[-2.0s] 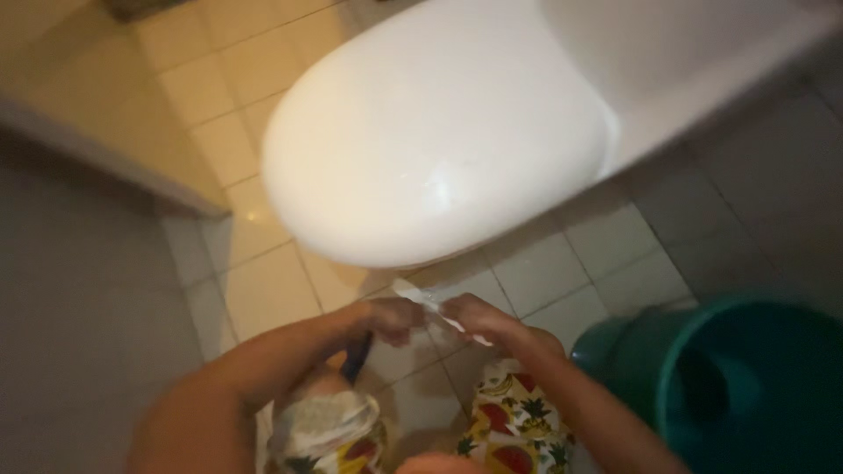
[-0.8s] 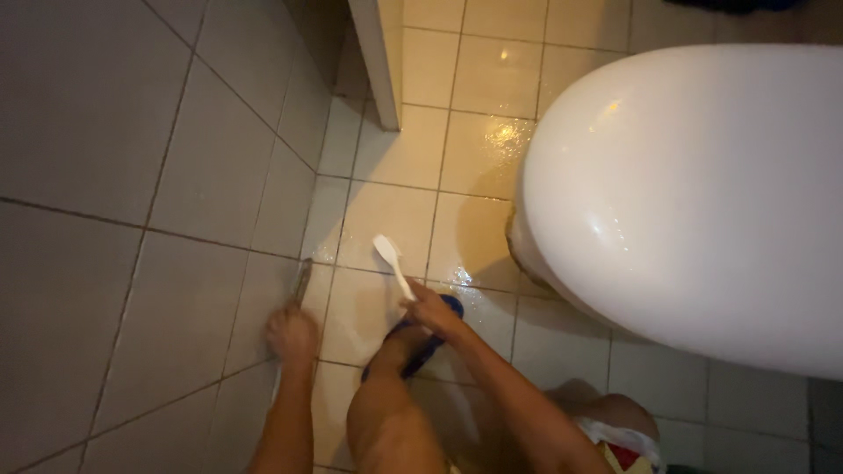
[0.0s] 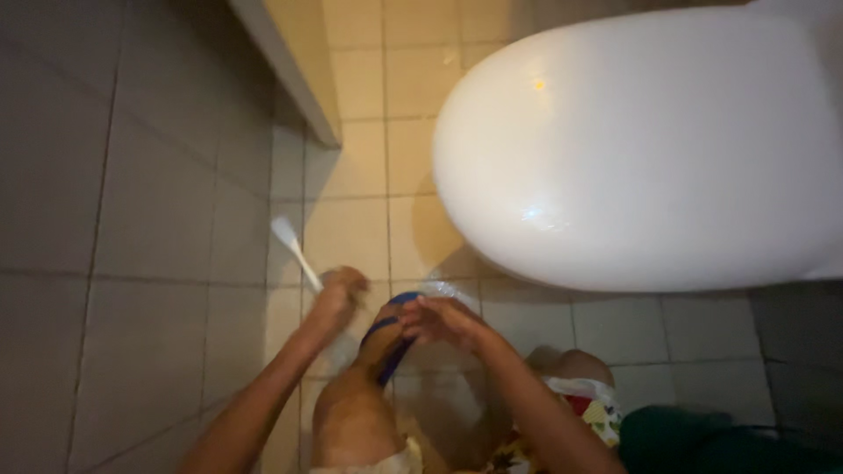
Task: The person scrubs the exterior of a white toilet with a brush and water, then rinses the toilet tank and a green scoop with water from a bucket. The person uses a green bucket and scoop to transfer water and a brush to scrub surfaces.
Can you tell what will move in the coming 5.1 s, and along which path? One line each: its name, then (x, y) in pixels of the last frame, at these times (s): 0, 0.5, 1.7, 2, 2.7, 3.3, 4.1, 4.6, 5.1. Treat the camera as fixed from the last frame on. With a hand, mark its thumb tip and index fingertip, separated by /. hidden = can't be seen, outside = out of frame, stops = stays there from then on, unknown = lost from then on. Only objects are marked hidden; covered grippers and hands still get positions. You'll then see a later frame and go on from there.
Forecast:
gray scrub brush with yellow spot: (353, 292) (613, 344) (705, 298) (695, 287) (724, 289) (707, 285) (641, 316) (662, 390) (683, 352)
left hand: (353, 293)/(361, 286) (573, 390)/(597, 387) (693, 320)/(685, 304) (685, 311)/(690, 294) (735, 296)/(760, 283) (716, 301)/(731, 285) (654, 316)/(676, 300) (688, 392)/(718, 387) (712, 387)/(758, 370)
right hand: (419, 297)/(404, 310) (607, 347)/(594, 345) outside outside outside outside/(785, 442) (715, 389)/(724, 360) (756, 395)/(762, 386) (750, 391)/(740, 392)

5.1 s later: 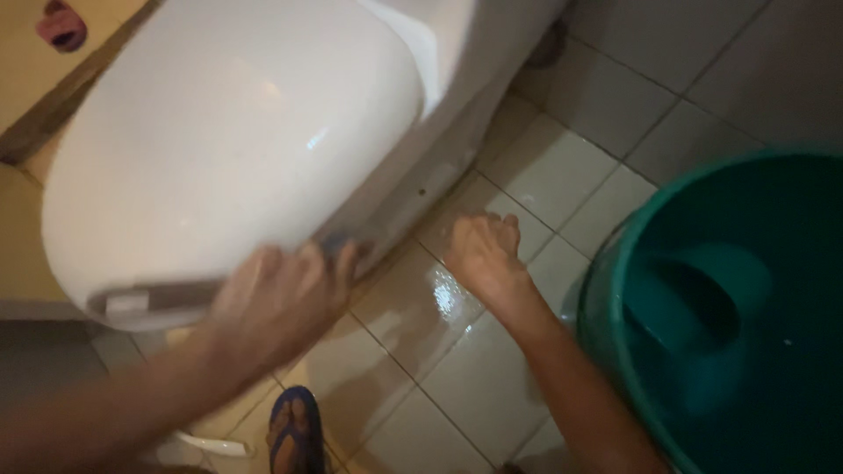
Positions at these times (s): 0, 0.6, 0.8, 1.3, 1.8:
gray scrub brush with yellow spot: (244, 283) (376, 123) (389, 10) outside hidden
left hand: (314, 282)/(357, 235) (449, 153)/(451, 140) (516, 47)/(517, 32) (542, 44)/(546, 26) unknown
right hand: (455, 238)/(460, 242) (476, 210)/(485, 156) (484, 204)/(505, 139) (550, 165)/(584, 98) (558, 190)/(599, 111)

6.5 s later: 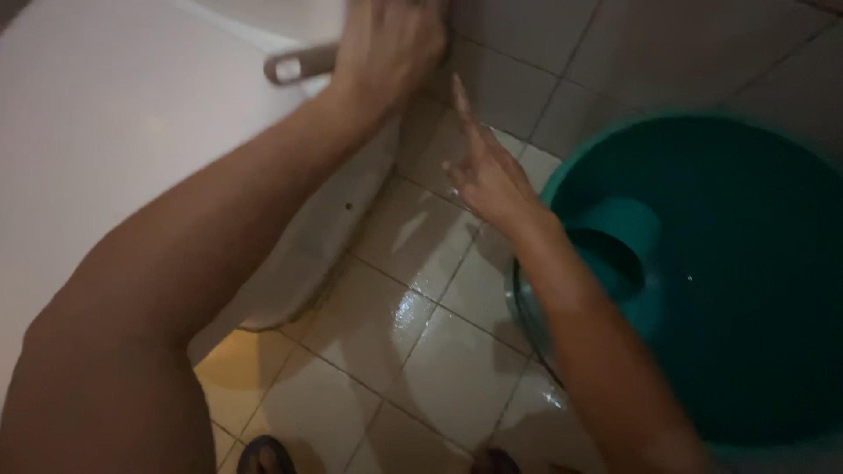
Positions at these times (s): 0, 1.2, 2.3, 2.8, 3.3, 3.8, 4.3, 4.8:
gray scrub brush with yellow spot: (340, 55) (281, 32) (162, 67) (268, 124) (232, 96) (274, 110) (303, 126) (282, 112)
left hand: (418, 54)/(425, 19) outside (153, 11)/(155, 27) (280, 97)/(270, 91) (246, 114)/(212, 78) (298, 124)/(263, 94) (308, 126)/(283, 99) (283, 112)/(266, 109)
right hand: (445, 165)/(456, 79) (429, 166)/(440, 77) outside outside (337, 1)/outside (357, 15)/outside (361, 22)/outside (380, 10)/outside

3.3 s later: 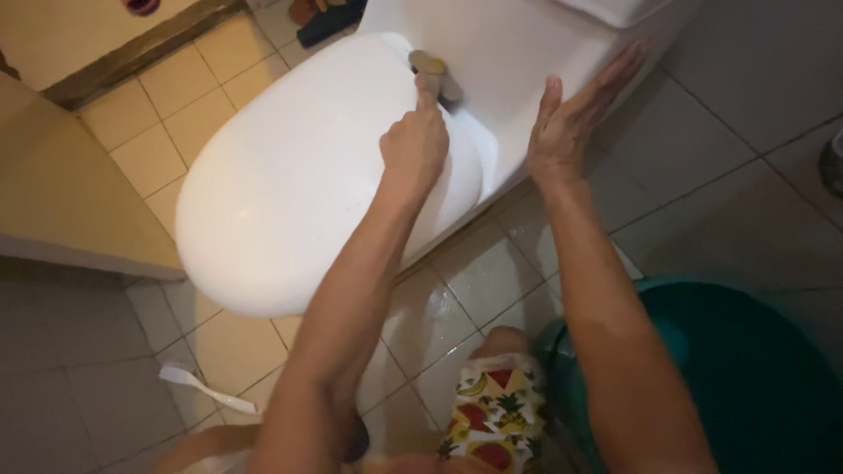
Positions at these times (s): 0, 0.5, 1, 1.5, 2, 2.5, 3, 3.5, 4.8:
gray scrub brush with yellow spot: (427, 105) (460, 135) (476, 158) (462, 137) (492, 91) (430, 44) outside outside (474, 150)
left hand: (432, 124)/(418, 84) (475, 155)/(455, 118) (484, 162)/(469, 129) (468, 141)/(447, 126) (506, 123)/(475, 97) (449, 76)/(429, 64) outside (393, 12)/(389, 5) (482, 160)/(455, 137)
right hand: (552, 83)/(624, 58) (555, 93)/(630, 69) (554, 98)/(632, 70) (575, 96)/(627, 56) (584, 82)/(626, 37) (558, 61)/(635, 20) (548, 54)/(634, 11) (549, 63)/(635, 4) (512, 208)/(542, 162)

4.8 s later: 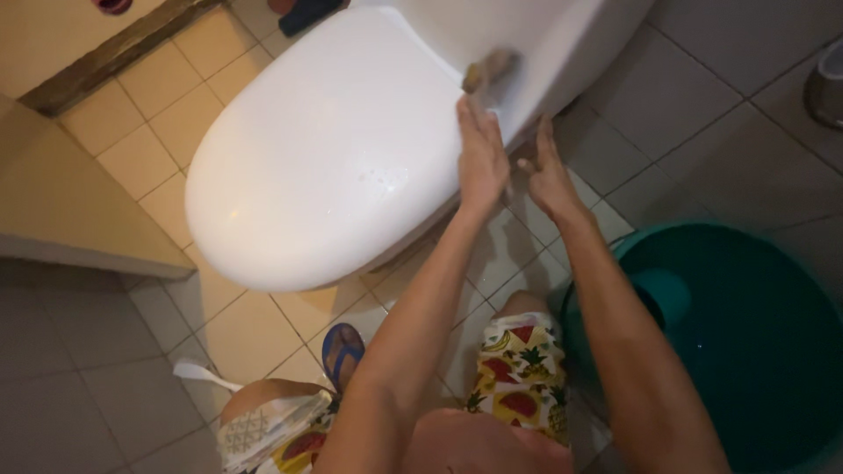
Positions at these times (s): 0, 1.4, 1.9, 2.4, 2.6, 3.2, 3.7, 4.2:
gray scrub brush with yellow spot: (482, 105) (378, 229) (447, 158) (443, 222) (484, 209) (478, 206) (446, 231) (334, 298)
left hand: (492, 113)/(462, 95) (383, 260)/(360, 217) (432, 189)/(427, 149) (414, 235)/(457, 211) (454, 219)/(499, 188) (460, 208)/(492, 181) (430, 241)/(461, 217) (299, 318)/(344, 298)
right hand: (521, 163)/(547, 114) (485, 183)/(509, 135) (505, 174)/(500, 123) (534, 170)/(526, 145) (536, 189)/(536, 164) (504, 230)/(495, 212) (493, 246)/(484, 229) (465, 265)/(456, 249)

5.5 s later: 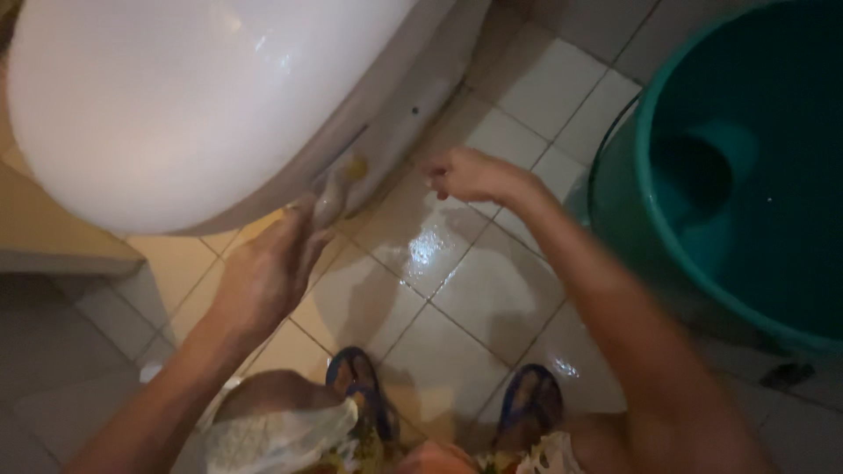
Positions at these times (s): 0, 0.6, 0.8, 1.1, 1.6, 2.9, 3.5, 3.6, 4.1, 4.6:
gray scrub brush with yellow spot: (327, 200) (363, 197) (363, 208) (369, 200) (276, 263) (254, 229) (192, 235) (158, 211) (145, 225) (175, 214)
left hand: (320, 240)/(304, 202) (365, 200)/(373, 177) (367, 218)/(363, 212) (372, 204)/(378, 191) (284, 261)/(291, 263) (241, 246)/(259, 224) (178, 256)/(197, 233) (162, 243)/(176, 224) (169, 257)/(154, 243) (179, 235)/(187, 222)
right hand: (431, 181)/(423, 169) (433, 207)/(422, 194) (432, 211)/(420, 194) (435, 214)/(421, 196) (433, 224)/(415, 211) (357, 256)/(356, 244) (338, 254)/(338, 248) (333, 255)/(330, 246) (340, 257)/(336, 243) (341, 258)/(336, 242)

